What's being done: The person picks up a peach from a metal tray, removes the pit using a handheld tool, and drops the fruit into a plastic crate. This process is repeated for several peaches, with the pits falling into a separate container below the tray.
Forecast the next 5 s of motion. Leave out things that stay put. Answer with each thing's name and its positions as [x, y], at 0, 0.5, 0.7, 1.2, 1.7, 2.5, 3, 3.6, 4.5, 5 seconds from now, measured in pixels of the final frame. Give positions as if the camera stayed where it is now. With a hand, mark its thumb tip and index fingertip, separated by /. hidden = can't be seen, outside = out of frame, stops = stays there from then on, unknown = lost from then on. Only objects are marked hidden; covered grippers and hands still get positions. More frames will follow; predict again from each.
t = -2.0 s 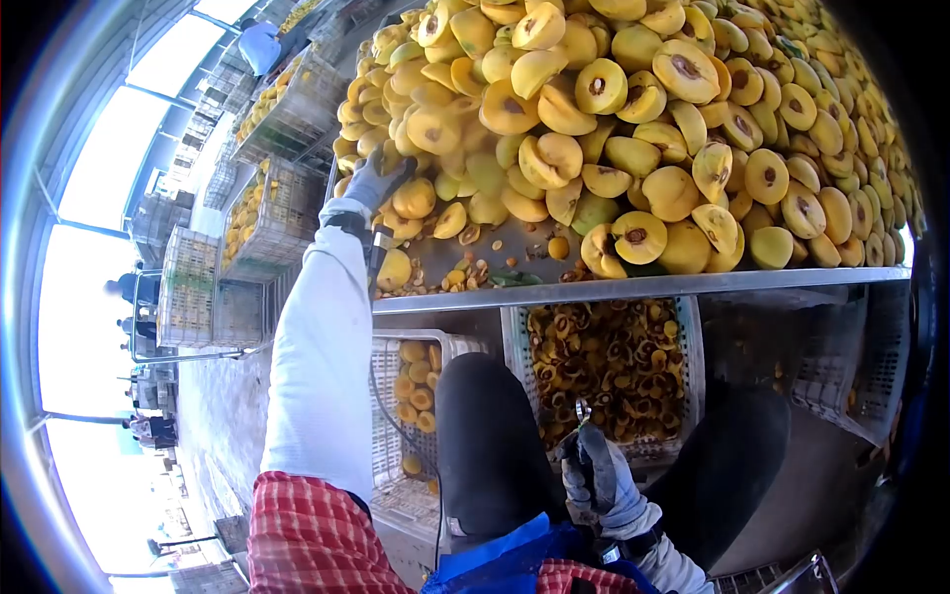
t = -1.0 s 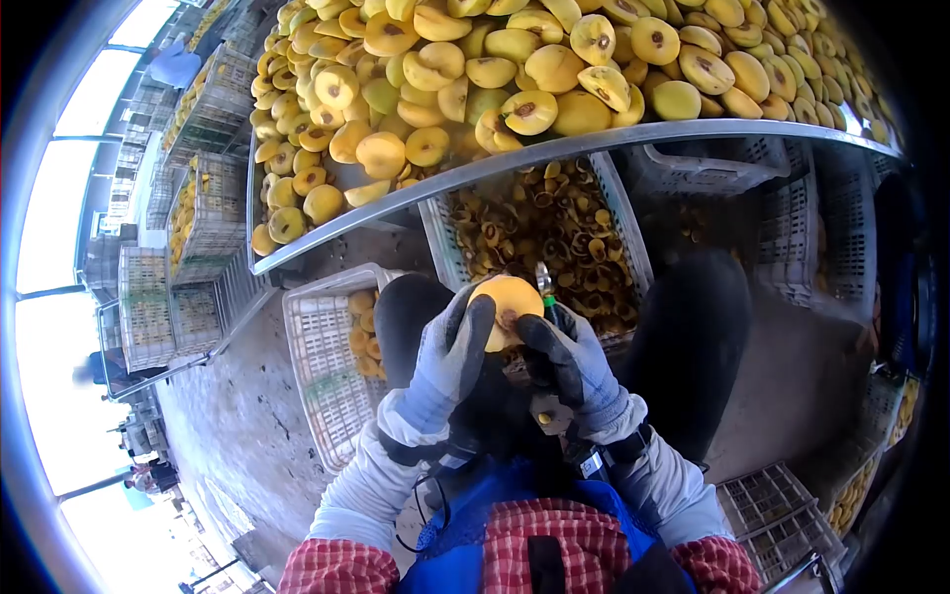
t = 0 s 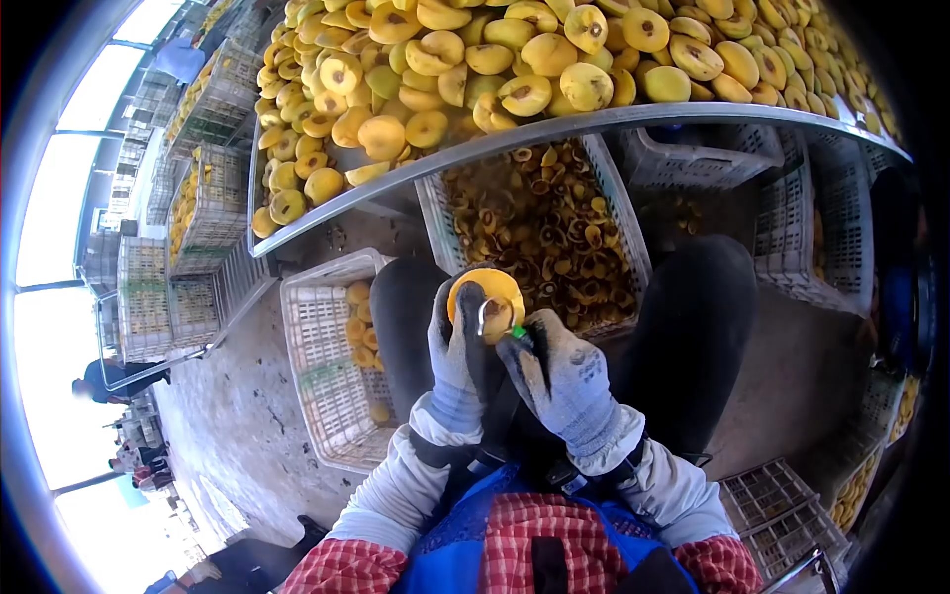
green-handled pitting tool: [512, 330] [518, 329] [522, 328] [523, 320] [514, 346] [489, 353] [527, 315] [535, 275] [558, 260] [544, 245]
yellow peach half: [487, 303] [489, 310] [496, 309] [505, 297] [504, 309] [494, 318] [448, 327] hidden hidden hidden
left hand: [480, 300]/[477, 274] [475, 300]/[479, 284] [488, 297]/[492, 283] [498, 277]/[503, 259] [502, 291]/[518, 277] [466, 300]/[488, 289] [407, 317]/[423, 306] [400, 145]/[367, 116] [274, 150]/[242, 144] [328, 185]/[308, 167]
right hand: [515, 344]/[529, 329] [520, 347]/[512, 325] [523, 347]/[513, 339] [522, 339]/[514, 330] [527, 329]/[508, 380] [506, 338]/[493, 385] [540, 313]/[521, 355] [532, 287]/[521, 297] [557, 266]/[541, 281] [540, 254]/[530, 270]

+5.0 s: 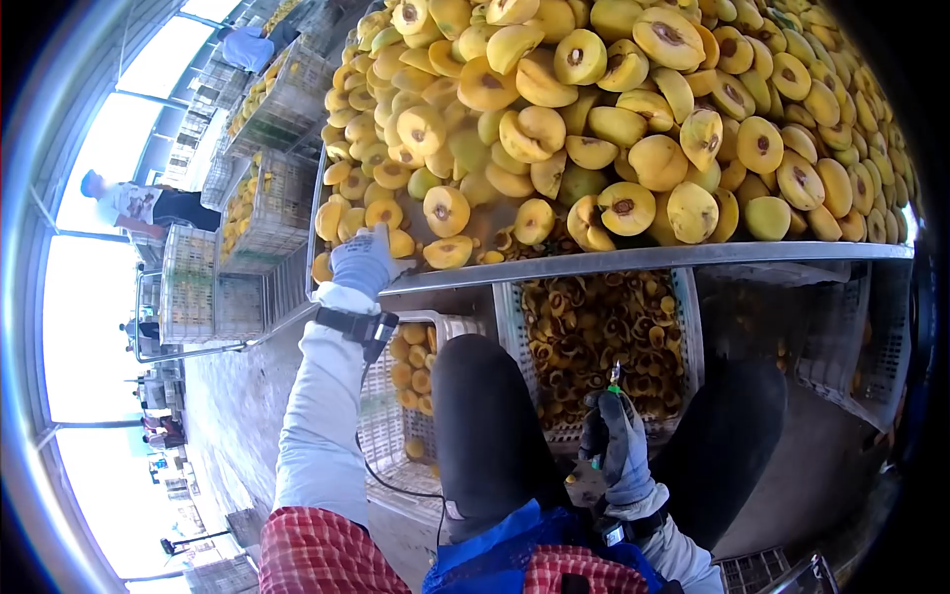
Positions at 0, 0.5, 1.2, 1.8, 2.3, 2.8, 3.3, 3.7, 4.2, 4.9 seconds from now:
green-handled pitting tool: [615, 385] [613, 384] [595, 443] [588, 463] [593, 462] [590, 411] [579, 411] [567, 451] [572, 427] [569, 401]
yellow peach half: [445, 211] [461, 214] [572, 421] [580, 451] [480, 422] hidden hidden hidden hidden hidden
yellow peach half: [447, 252] [447, 252] [447, 252] [447, 252] [447, 252] [464, 236] [563, 390] [573, 427] hidden hidden
yellow peach half: hidden hidden [384, 216] [384, 216] [384, 216] [384, 216] [384, 216] [384, 216] [384, 216] [537, 360]
left hand: [400, 257]/[379, 230] [466, 210]/[453, 196] [560, 406]/[567, 376] [581, 443]/[580, 410] [464, 411]/[464, 390] [477, 243]/[454, 223] [555, 364]/[558, 354] [560, 408]/[581, 399] [380, 293]/[369, 287] [534, 337]/[535, 329]
right hand: [610, 397]/[596, 403] [610, 394]/[592, 399] [586, 455]/[603, 450] [578, 479]/[572, 472] [612, 451]/[589, 493] [596, 424]/[573, 426] [573, 432]/[583, 421] [577, 455]/[552, 477] [595, 426]/[560, 455] [570, 417]/[572, 408]

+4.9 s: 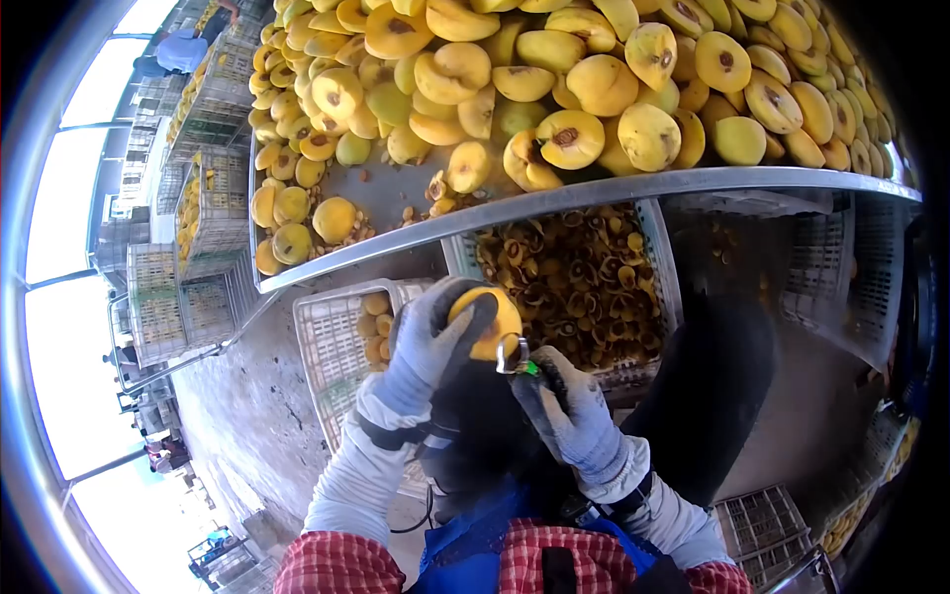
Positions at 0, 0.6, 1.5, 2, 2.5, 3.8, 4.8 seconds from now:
green-handled pitting tool: [527, 365] [542, 426] [527, 422] [558, 359] [574, 358] [560, 387] [644, 338]
yellow peach half: [485, 322] [535, 397] [345, 369] hidden hidden hidden hidden
left hand: [476, 297]/[479, 288] [518, 379]/[538, 368] [351, 364]/[335, 350] [482, 182]/[450, 156] [480, 159]/[473, 148] [486, 236]/[443, 192] [508, 185]/[480, 128]
right hand: [530, 384]/[532, 372] [555, 424]/[534, 459] [544, 411]/[521, 458] [571, 367]/[540, 402] [580, 369]/[553, 394] [574, 394]/[541, 423] [639, 349]/[611, 365]

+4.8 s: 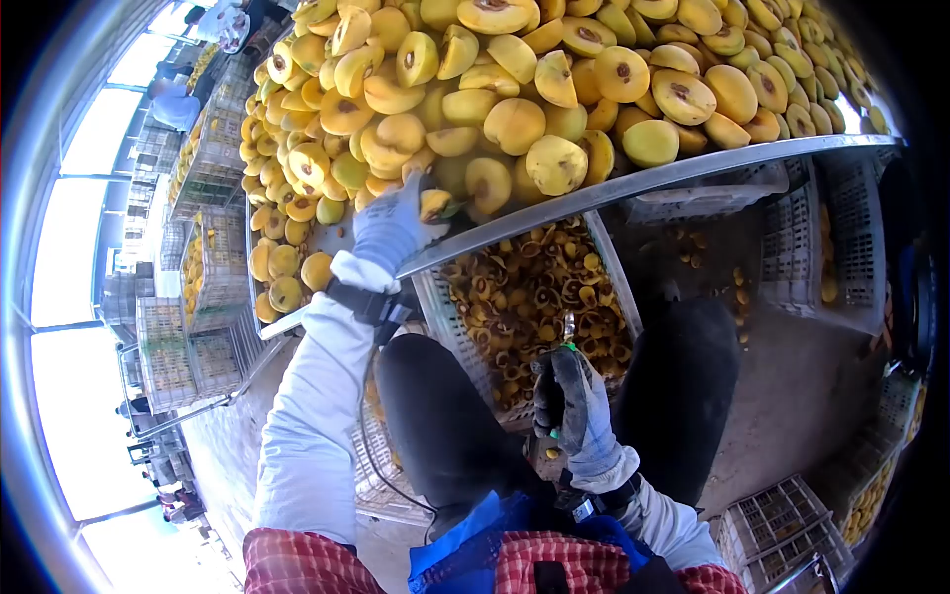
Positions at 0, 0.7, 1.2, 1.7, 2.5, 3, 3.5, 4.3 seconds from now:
green-handled pitting tool: [570, 342] [518, 392] [513, 432] [510, 432] [529, 369] [566, 341] [594, 390] [516, 422]
yellow peach half: [432, 205] [488, 390] [493, 417] [359, 412] hidden hidden hidden hidden
yellow peach half: [487, 184] [487, 184] [487, 184] [487, 184] [508, 182] [506, 341] [447, 382] [492, 411]
left hand: [448, 228]/[422, 183] [469, 368]/[489, 346] [495, 407]/[495, 379] [361, 404]/[349, 387] [502, 209]/[486, 172] [508, 344]/[485, 298] [442, 383]/[446, 367] [469, 416]/[472, 385]
right hand: [564, 351]/[544, 369] [517, 413]/[524, 404] [504, 453]/[496, 452] [532, 417]/[507, 462] [534, 380]/[512, 397] [542, 368]/[547, 347] [546, 417]/[548, 408] [503, 451]/[501, 432]

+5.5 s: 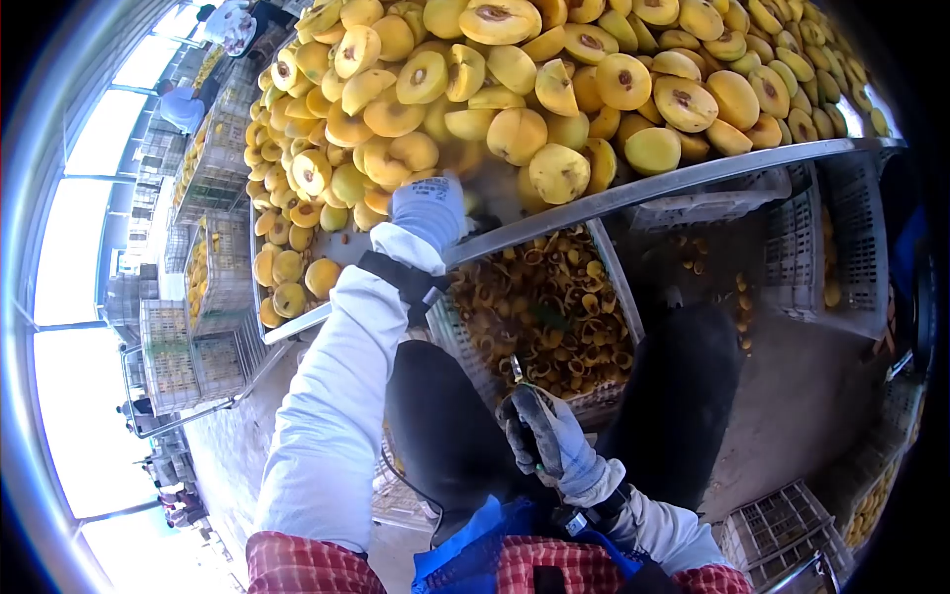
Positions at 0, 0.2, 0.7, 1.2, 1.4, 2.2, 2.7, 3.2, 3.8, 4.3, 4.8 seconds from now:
green-handled pitting tool: [520, 380] [538, 381] [523, 402] [532, 431] [529, 435] [519, 447] [518, 442] [519, 447] [514, 456] [494, 479] [508, 461]
greenish-yellow peach half: [463, 206] [464, 205] [499, 389] [500, 418] [500, 426] [511, 417] [511, 413] [522, 406] [515, 420] [493, 423] [348, 411]
left hand: [472, 225]/[442, 191] [476, 222]/[443, 187] [477, 394]/[496, 350] [490, 421]/[492, 387] [495, 428]/[494, 393] [522, 414]/[523, 385] [524, 409]/[524, 378] [536, 404]/[539, 377] [521, 418]/[534, 390] [470, 412]/[505, 400] [351, 413]/[335, 407]
right hand: [523, 391]/[508, 416] [542, 392]/[523, 415] [520, 424]/[522, 411] [525, 452]/[517, 424] [525, 456]/[520, 436] [528, 451]/[508, 479] [531, 433]/[515, 479] [538, 426]/[520, 470] [530, 436]/[517, 483] [504, 475]/[501, 506] [526, 456]/[493, 491]

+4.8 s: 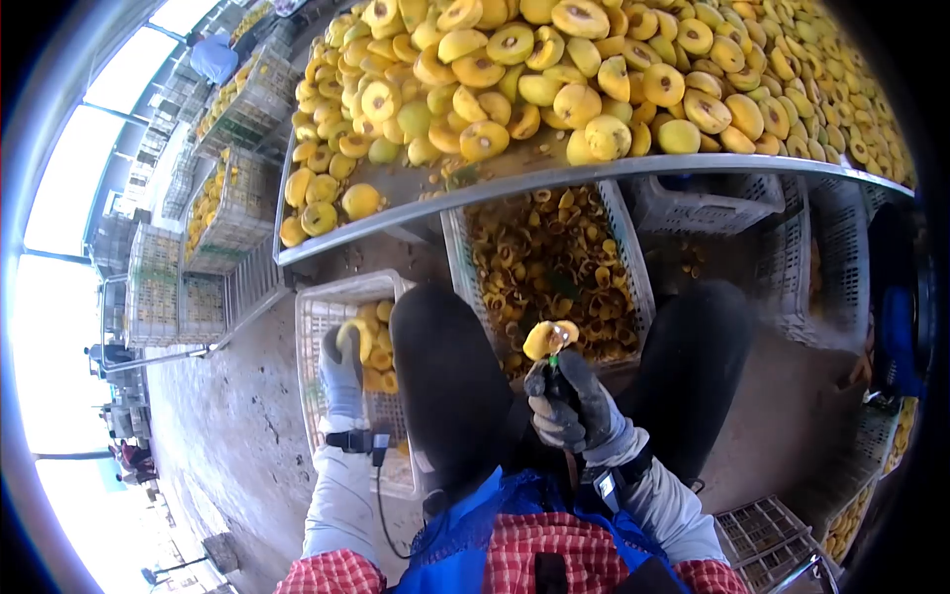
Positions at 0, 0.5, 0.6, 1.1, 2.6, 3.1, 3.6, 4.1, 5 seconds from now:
green-handled pitting tool: [554, 358] [564, 306] [566, 297] [560, 289] [544, 340] [533, 365] [517, 326] [589, 257] [540, 335]
yellow peach half: hidden hidden hidden [482, 147] [525, 315] [528, 336] hidden hidden hidden
yellow peach half: hidden hidden hidden hidden [430, 143] [430, 143] [430, 143] [492, 192] [527, 309]
left hand: [359, 340]/[340, 334] [487, 51]/[454, 7] [480, 65]/[462, 19] [478, 146]/[458, 104] [519, 298]/[524, 289] [498, 317]/[523, 317] [401, 204]/[369, 180] [508, 193]/[496, 154] [514, 305]/[510, 290]
right hand: [571, 354]/[535, 392] [555, 320]/[541, 326] [557, 311]/[545, 318] [555, 296]/[539, 308] [536, 360]/[535, 344] [552, 355]/[541, 407] [534, 325]/[517, 363] [571, 265]/[559, 277] [541, 355]/[536, 341]

